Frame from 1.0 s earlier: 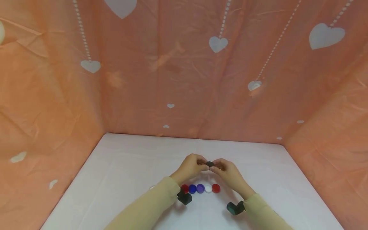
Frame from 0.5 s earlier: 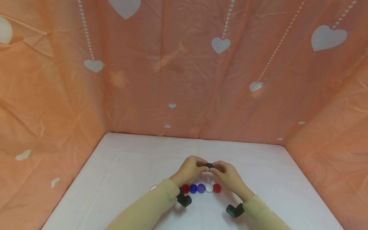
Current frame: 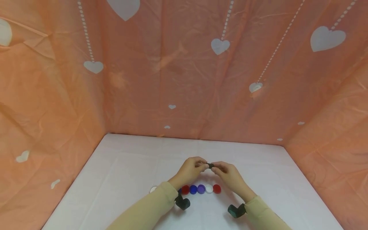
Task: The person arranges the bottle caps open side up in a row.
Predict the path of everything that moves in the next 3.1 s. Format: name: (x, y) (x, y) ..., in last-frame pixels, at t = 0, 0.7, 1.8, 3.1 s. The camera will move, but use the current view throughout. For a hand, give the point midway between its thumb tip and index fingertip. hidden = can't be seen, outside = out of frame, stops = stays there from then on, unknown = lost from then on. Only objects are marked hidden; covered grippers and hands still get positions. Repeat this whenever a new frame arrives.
black bottle cap: (210, 165) (211, 166) (213, 168) (225, 189)
left hand: (206, 165) (206, 166) (210, 169) (222, 192)
right hand: (209, 168) (211, 168) (213, 171) (224, 190)

